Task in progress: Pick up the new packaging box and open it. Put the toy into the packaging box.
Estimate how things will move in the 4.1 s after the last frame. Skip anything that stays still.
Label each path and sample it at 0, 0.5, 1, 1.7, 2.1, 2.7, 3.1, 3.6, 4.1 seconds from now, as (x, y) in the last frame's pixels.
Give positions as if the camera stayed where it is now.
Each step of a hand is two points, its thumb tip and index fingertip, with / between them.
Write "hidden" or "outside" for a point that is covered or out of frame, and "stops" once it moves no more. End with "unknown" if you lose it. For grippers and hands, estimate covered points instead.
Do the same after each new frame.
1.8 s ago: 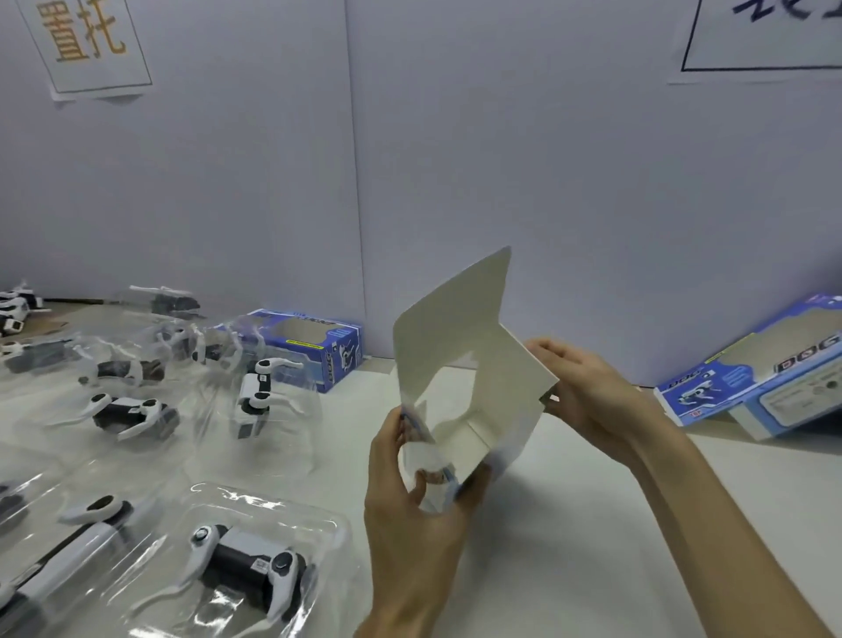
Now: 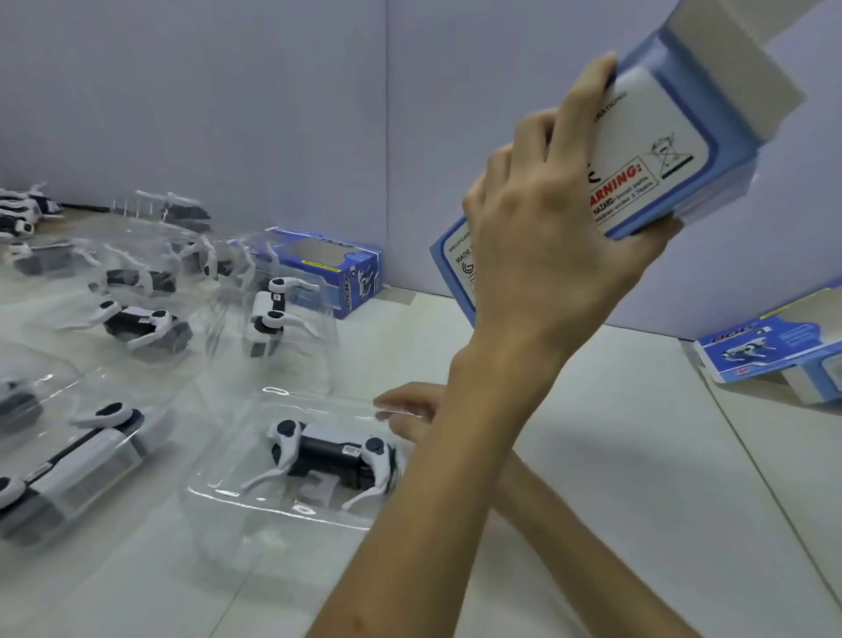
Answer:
blue DOG packaging box: hidden (546, 173) (456, 188) (477, 190) (496, 187) (479, 229) (561, 288) (578, 373) (591, 386)
robot dog toy in clear tray: hidden (465, 429) (635, 335) (763, 200) (711, 217) (720, 196) (595, 152) (581, 305) (580, 307)

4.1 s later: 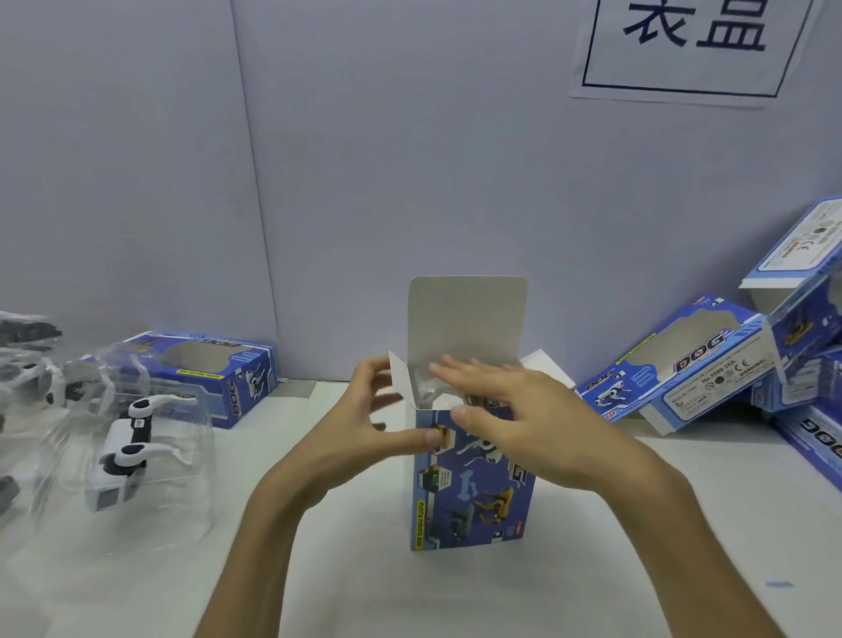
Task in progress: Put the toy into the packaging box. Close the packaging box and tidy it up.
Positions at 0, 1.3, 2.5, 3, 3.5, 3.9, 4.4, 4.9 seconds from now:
blue DOG packaging box: (471, 474) (482, 472) (491, 475) (520, 492) (520, 492) (517, 493) (559, 511) (607, 512)
robot dog toy in clear tray: (447, 400) (486, 398) (501, 387) (530, 413) (530, 410) (527, 409) hidden hidden
left hand: (443, 432)/(410, 360) (442, 392)/(480, 383) (535, 412)/(535, 395) (562, 452)/(579, 440) (563, 447)/(580, 433) (568, 444)/(581, 426) (613, 462)/(631, 447) (654, 483)/(671, 463)
right hand: (448, 401)/(421, 358) (525, 359)/(543, 328) (523, 371)/(523, 385) (548, 304)/(538, 277) (572, 281)/(548, 278) (550, 310)/(552, 306) (561, 315)/(564, 310) (584, 309)/(620, 330)

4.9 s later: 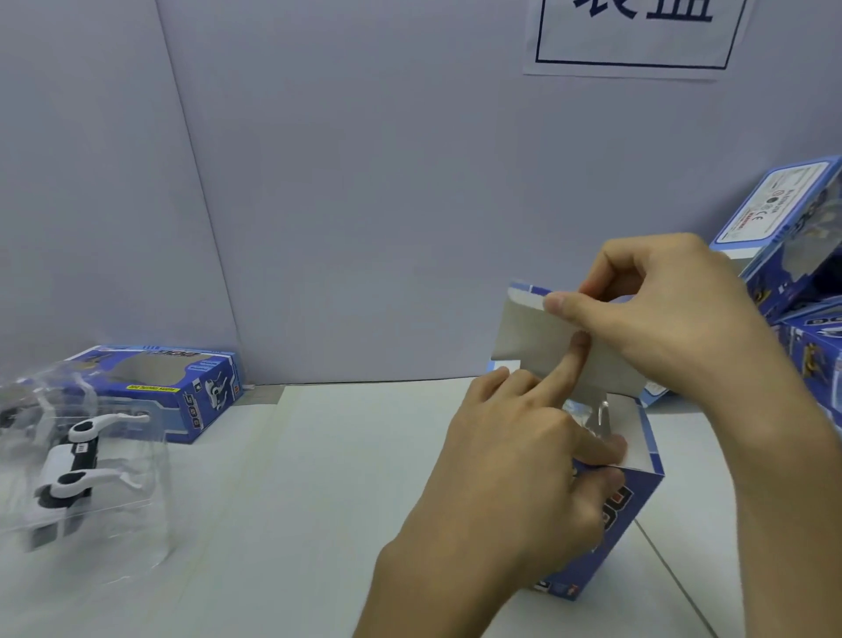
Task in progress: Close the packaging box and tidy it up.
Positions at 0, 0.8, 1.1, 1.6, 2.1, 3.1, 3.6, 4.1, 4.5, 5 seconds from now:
blue DOG packaging box: (579, 500) (541, 490) (539, 492) (540, 493) (526, 495) (528, 486) (525, 488) (522, 490) stops
left hand: (624, 466)/(640, 444) (561, 420)/(553, 404) (558, 469)/(553, 457) (580, 469)/(564, 457) (553, 471)/(547, 458) (584, 487)/(561, 429) (585, 476)/(555, 423) (586, 471)/(543, 421) (567, 472)/(530, 411) (562, 462)/(525, 404)
right hand: (545, 291)/(583, 310) (532, 367)/(495, 349) (531, 370)/(493, 353) (522, 379)/(497, 361) (501, 387)/(476, 377) (540, 396)/(501, 387) (535, 397)/(489, 384) (563, 441)/(517, 407) (548, 458)/(511, 412) (547, 441)/(510, 404)

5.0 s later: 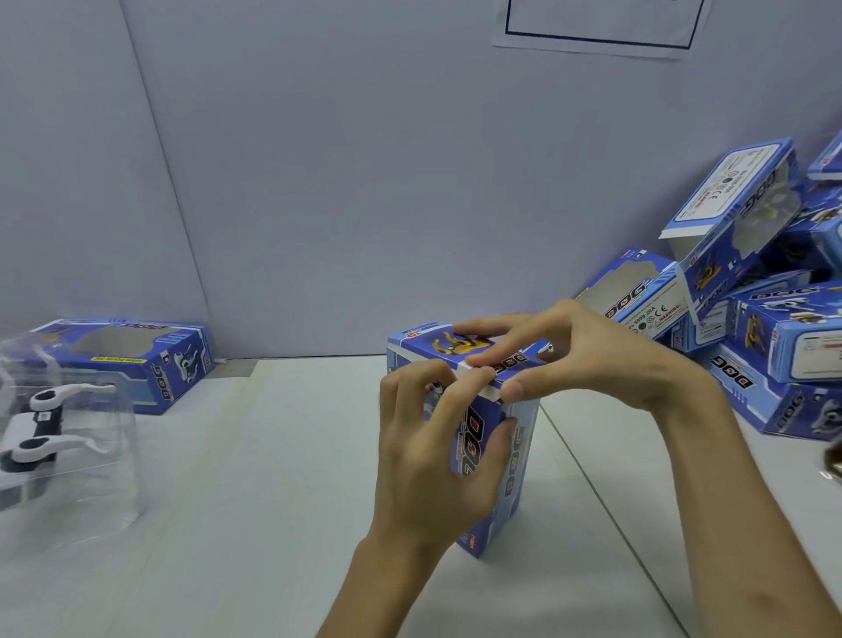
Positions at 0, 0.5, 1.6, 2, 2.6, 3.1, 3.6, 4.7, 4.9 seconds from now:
blue DOG packaging box: (467, 438) (468, 435) (467, 435) (469, 435) (446, 409) (427, 400) (409, 389) (396, 374) (378, 361)
left hand: (509, 417)/(477, 363) (513, 418)/(478, 366) (515, 412)/(477, 365) (512, 410)/(471, 364) (438, 378)/(405, 343) (425, 381)/(389, 344) (409, 380)/(391, 342) (428, 379)/(354, 331) (433, 420)/(404, 342)
right hand: (495, 397)/(464, 364) (504, 399)/(471, 366) (482, 381)/(455, 335) (481, 391)/(454, 334) (482, 326)/(472, 332) (449, 325)/(441, 325) (421, 331)/(438, 297) (454, 312)/(453, 302) (479, 295)/(456, 329)

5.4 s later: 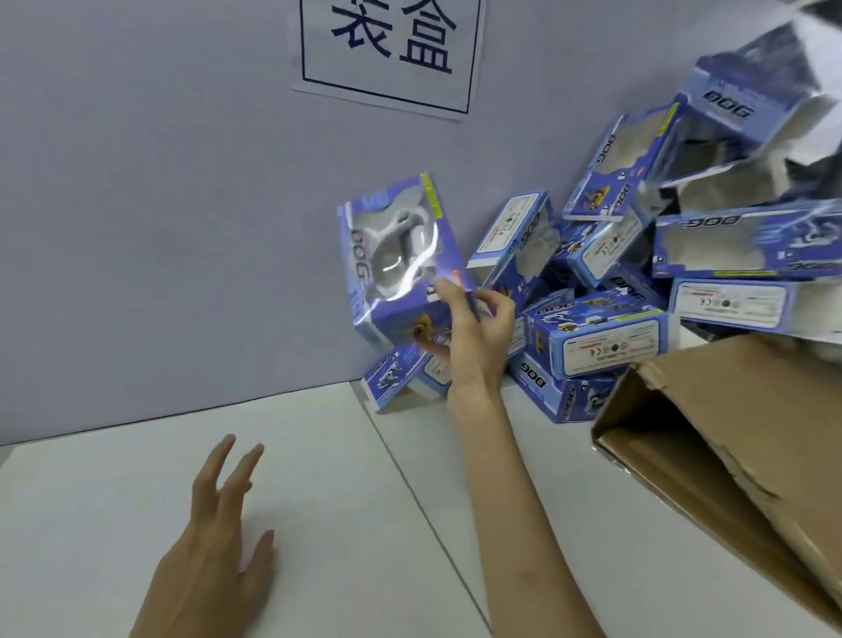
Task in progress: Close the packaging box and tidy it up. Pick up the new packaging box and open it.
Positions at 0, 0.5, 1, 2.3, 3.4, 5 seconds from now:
blue DOG packaging box: (596, 334) (596, 334) (601, 323) (89, 442) (82, 469) hidden
left hand: (276, 544)/(279, 448) (283, 527)/(290, 464) (290, 526)/(290, 462) (73, 367)/(30, 355) outside unknown
right hand: (432, 282)/(466, 293) (510, 357)/(535, 362) (552, 317)/(596, 351) (247, 457)/(233, 412) (230, 362)/(224, 383) outside

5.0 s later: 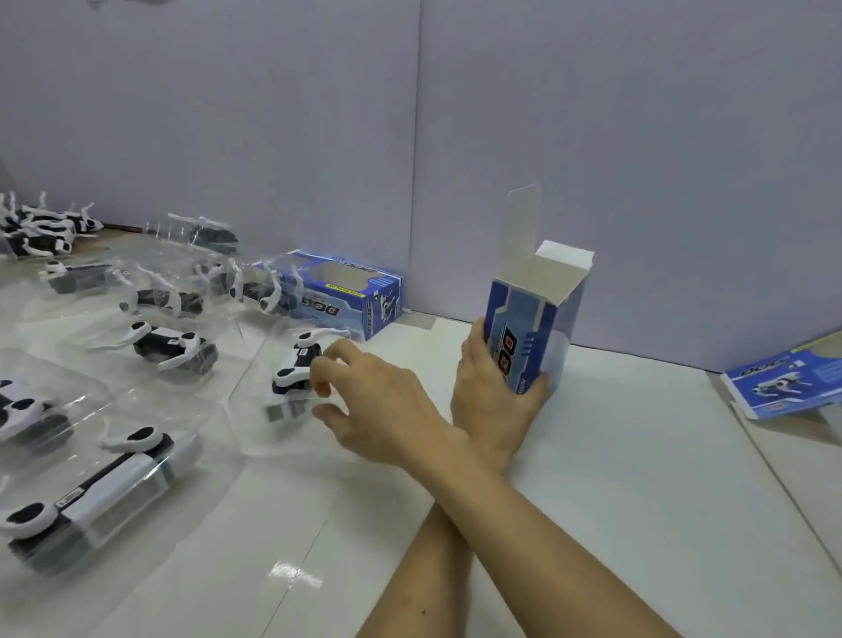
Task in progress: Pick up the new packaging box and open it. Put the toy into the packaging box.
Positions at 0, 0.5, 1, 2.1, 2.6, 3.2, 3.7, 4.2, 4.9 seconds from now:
blue DOG packaging box: hidden (493, 352) (430, 300) (478, 320) (468, 305) (453, 329) (445, 333) (447, 334) (467, 341)
robot dog toy in clear tray: (296, 378) (536, 278) (628, 421) (690, 298) (662, 311) (635, 420) (628, 399) (600, 411) (614, 361)
right hand: (316, 399)/(323, 384) (624, 269)/(630, 280) (593, 421)/(587, 432) (676, 366)/(758, 370) (637, 370)/(709, 367) (770, 433)/(677, 388) (677, 446)/(594, 452) (612, 473)/(627, 426) (642, 412)/(661, 374)

